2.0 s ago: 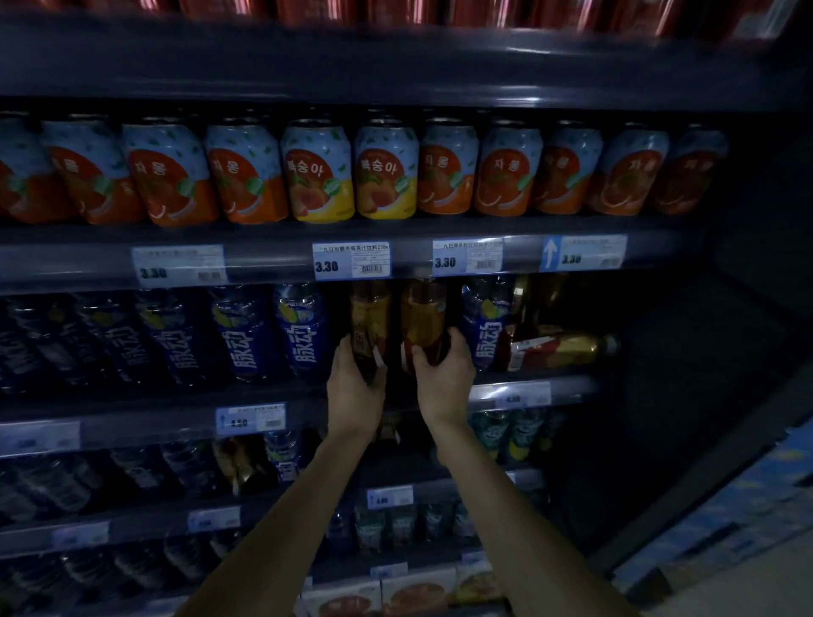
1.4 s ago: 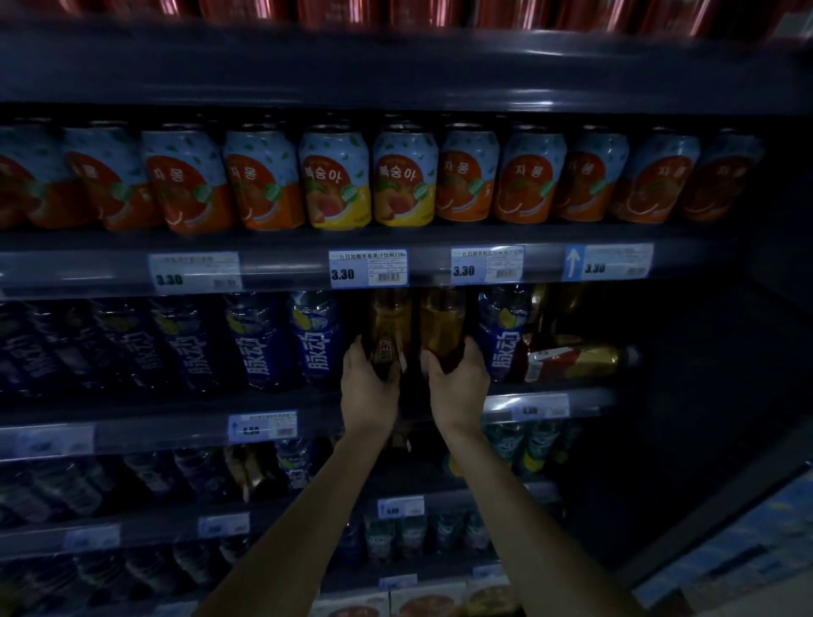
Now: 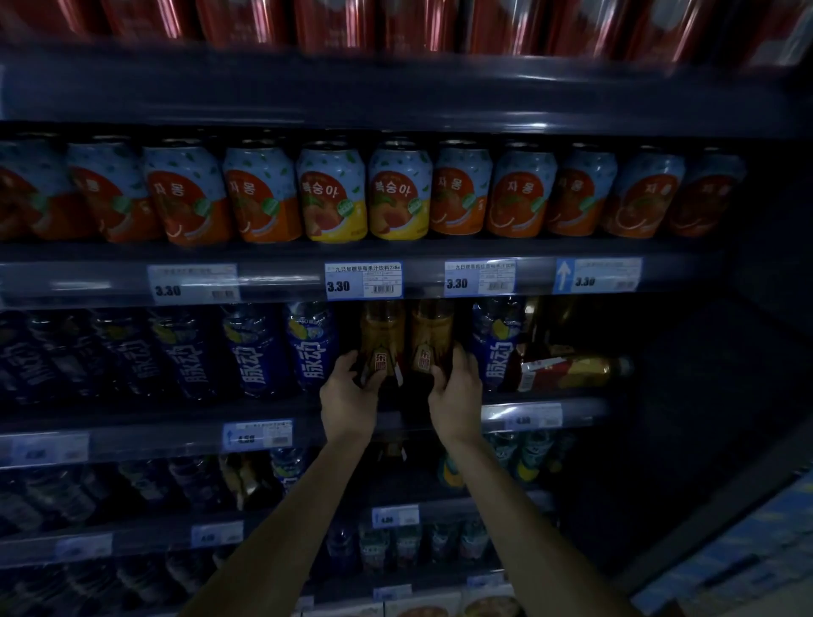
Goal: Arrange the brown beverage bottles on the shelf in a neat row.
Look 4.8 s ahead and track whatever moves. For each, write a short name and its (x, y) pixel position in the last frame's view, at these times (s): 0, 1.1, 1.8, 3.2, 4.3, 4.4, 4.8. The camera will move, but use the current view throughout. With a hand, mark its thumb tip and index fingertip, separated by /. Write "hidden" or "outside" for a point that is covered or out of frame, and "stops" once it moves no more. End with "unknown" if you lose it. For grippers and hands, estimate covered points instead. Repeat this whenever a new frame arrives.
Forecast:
brown tea bottle: (382, 340) (383, 341) (383, 338) (415, 337) hidden hidden hidden
brown tea bottle: (432, 337) (454, 339) stops
blue sports drink bottle: (497, 341) (498, 338) (511, 339) (541, 357) (376, 362) (375, 358) (382, 347)
left hand: (381, 369)/(353, 351) (398, 363)/(363, 335) (396, 356)/(357, 339) (429, 354)/(391, 336) (290, 410)/(291, 384) (286, 412)/(285, 387) (282, 417)/(280, 393)
right hand: (443, 368)/(451, 342) (471, 346)/(514, 331) (481, 345)/(530, 336) (497, 372)/(548, 364) (337, 385)/(398, 355) (338, 378)/(394, 349) (346, 366)/(394, 349)

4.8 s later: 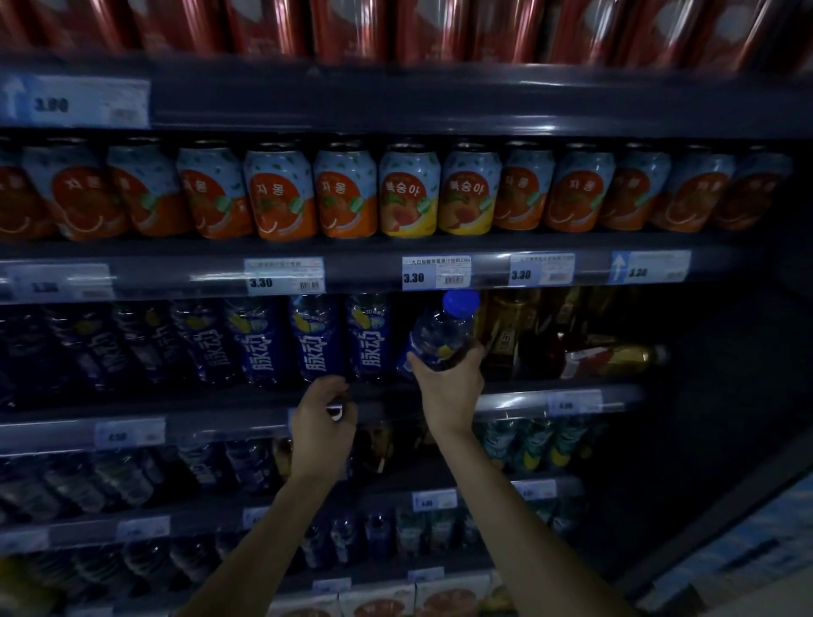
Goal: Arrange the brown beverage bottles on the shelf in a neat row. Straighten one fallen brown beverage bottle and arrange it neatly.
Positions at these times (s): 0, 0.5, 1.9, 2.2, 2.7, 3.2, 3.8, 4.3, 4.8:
blue sports drink bottle: (440, 336) (425, 334) stops
brown tea bottle: (608, 360) (608, 360) (608, 360) (608, 360) (596, 361) (595, 361) (596, 349) (576, 341) (573, 339)
left hand: (347, 402)/(344, 379) (345, 406)/(344, 385) (389, 418)/(390, 398) (465, 391)/(464, 371) (579, 366)/(560, 341) (571, 368)/(553, 346) (567, 368)/(545, 346) (550, 396)/(520, 347) (518, 402)/(497, 363)
right hand: (407, 354)/(451, 337) (399, 348)/(438, 330) (441, 351)/(470, 343) (571, 355)/(588, 351) (636, 347)/(659, 347) (632, 346)/(655, 345) (640, 338)/(680, 320) (617, 330)/(657, 309) (611, 324)/(652, 305)

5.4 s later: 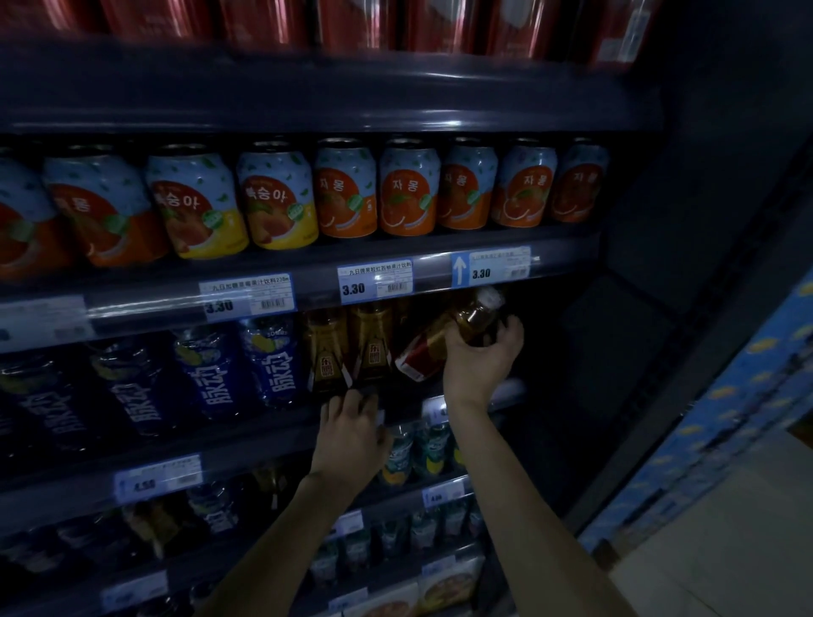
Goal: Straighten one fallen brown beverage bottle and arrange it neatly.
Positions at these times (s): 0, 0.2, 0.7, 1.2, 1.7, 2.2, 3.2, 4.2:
brown tea bottle: (446, 336) (433, 338) (467, 337) (467, 332) (481, 326) (500, 325) stops
left hand: (383, 429)/(370, 396) (384, 428)/(371, 393) (381, 424)/(371, 390) (379, 427)/(369, 393) (380, 428)/(370, 391) (373, 437)/(367, 401) (377, 432)/(369, 395) (347, 451)/(352, 406)
right hand: (449, 321)/(502, 310) (430, 322)/(465, 302) (458, 322)/(486, 289) (441, 346)/(487, 332) (462, 346)/(508, 331) (478, 350)/(502, 341) (485, 355)/(501, 345) (362, 356)/(395, 333)

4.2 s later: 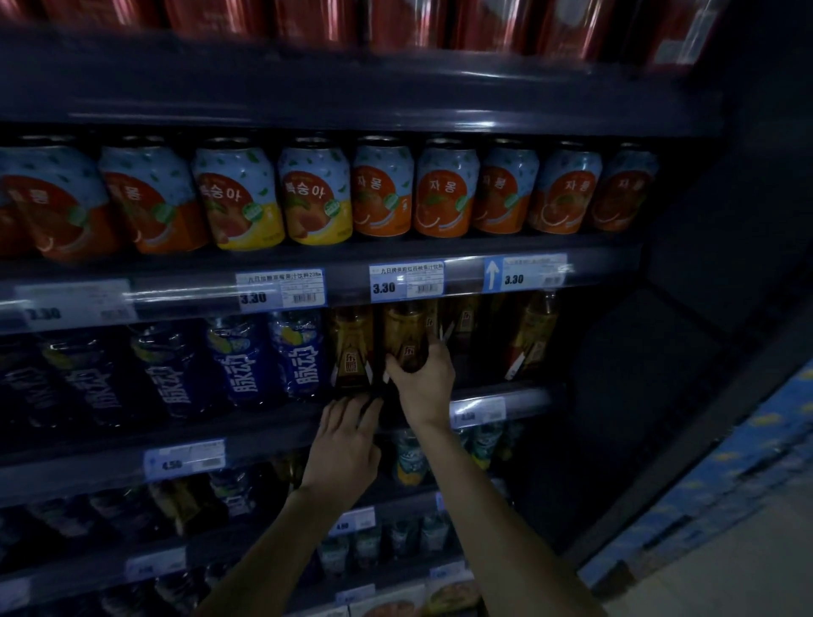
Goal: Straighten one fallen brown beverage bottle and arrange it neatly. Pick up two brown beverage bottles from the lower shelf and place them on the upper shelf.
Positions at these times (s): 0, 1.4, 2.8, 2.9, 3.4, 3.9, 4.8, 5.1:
brown tea bottle: (352, 346) (355, 346) (430, 340) (430, 339) (434, 341) (437, 335) stops
brown tea bottle: (406, 338) (484, 336) stops
left hand: (366, 449)/(373, 404) (370, 442)/(376, 401) (367, 442)/(376, 395) (368, 442)/(376, 394) (379, 437)/(374, 391) (362, 457)/(352, 414) outside/(23, 594) outside
right hand: (386, 354)/(419, 334) (340, 363)/(368, 345) (409, 363)/(450, 347) (411, 363)/(452, 347) (421, 363)/(459, 347) (419, 402)/(434, 392) (186, 576)/(220, 541) outside/(173, 583)

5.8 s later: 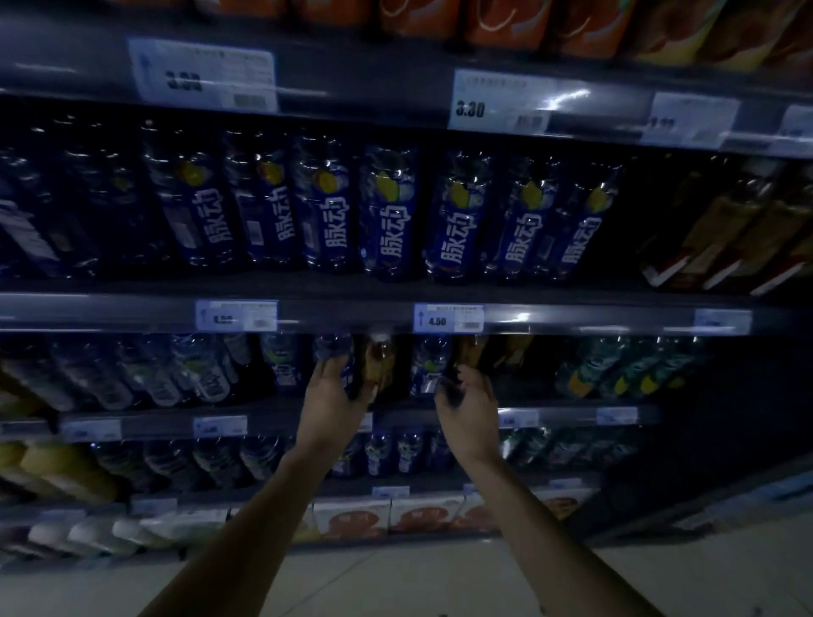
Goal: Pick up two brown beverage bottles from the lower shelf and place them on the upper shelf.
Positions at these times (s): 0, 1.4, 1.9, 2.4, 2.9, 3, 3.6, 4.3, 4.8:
brown tea bottle: (377, 364) (383, 359) (397, 367) (391, 382) (433, 388) (446, 389) (587, 293) (635, 247) (650, 248)
brown tea bottle: (470, 355) (474, 353) (477, 355) (490, 368) (535, 389) (553, 396) (701, 303) (708, 242) (679, 229)
left hand: (369, 380)/(347, 356) (396, 367)/(383, 350) (410, 380)/(382, 346) (412, 392)/(381, 359) (456, 400)/(420, 354) (473, 398)/(437, 349) (623, 278)/(600, 241) (672, 225)/(636, 203) (681, 219)/(653, 197)
right hand: (438, 387)/(455, 367) (459, 359)/(472, 353) (462, 362)/(473, 353) (468, 374)/(502, 351) (507, 401)/(547, 370) (522, 404)/(565, 376) (661, 294)/(729, 259) (682, 224)/(721, 197) (661, 208)/(696, 186)

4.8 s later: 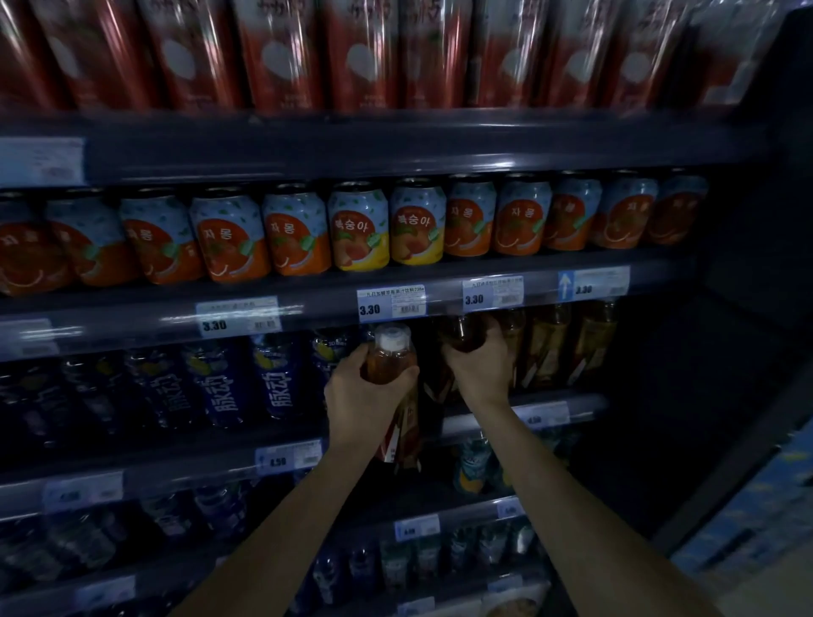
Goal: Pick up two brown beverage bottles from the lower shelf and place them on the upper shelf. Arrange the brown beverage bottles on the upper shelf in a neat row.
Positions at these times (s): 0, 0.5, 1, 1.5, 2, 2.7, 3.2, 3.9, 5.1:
brown tea bottle: (394, 394) (392, 397) (395, 397) (392, 395) (391, 390) (443, 387) (466, 374) (449, 356) (446, 357)
brown tea bottle: (459, 355) (451, 355) (450, 352) (446, 350) (442, 348) (442, 343) (442, 339) hidden hidden
left hand: (417, 367)/(397, 351) (416, 371)/(396, 355) (418, 373)/(391, 351) (412, 377)/(386, 355) (410, 371)/(383, 348) (469, 370)/(442, 341) (387, 419)/(372, 403) (384, 430)/(370, 416) (372, 422)/(355, 394)
right hand: (438, 342)/(466, 319) (436, 337)/(464, 313) (448, 362)/(463, 345) (437, 376)/(456, 365) (435, 371)/(453, 360) (429, 415)/(457, 377) (447, 396)/(471, 381) (429, 365)/(467, 347) (431, 391)/(463, 371)

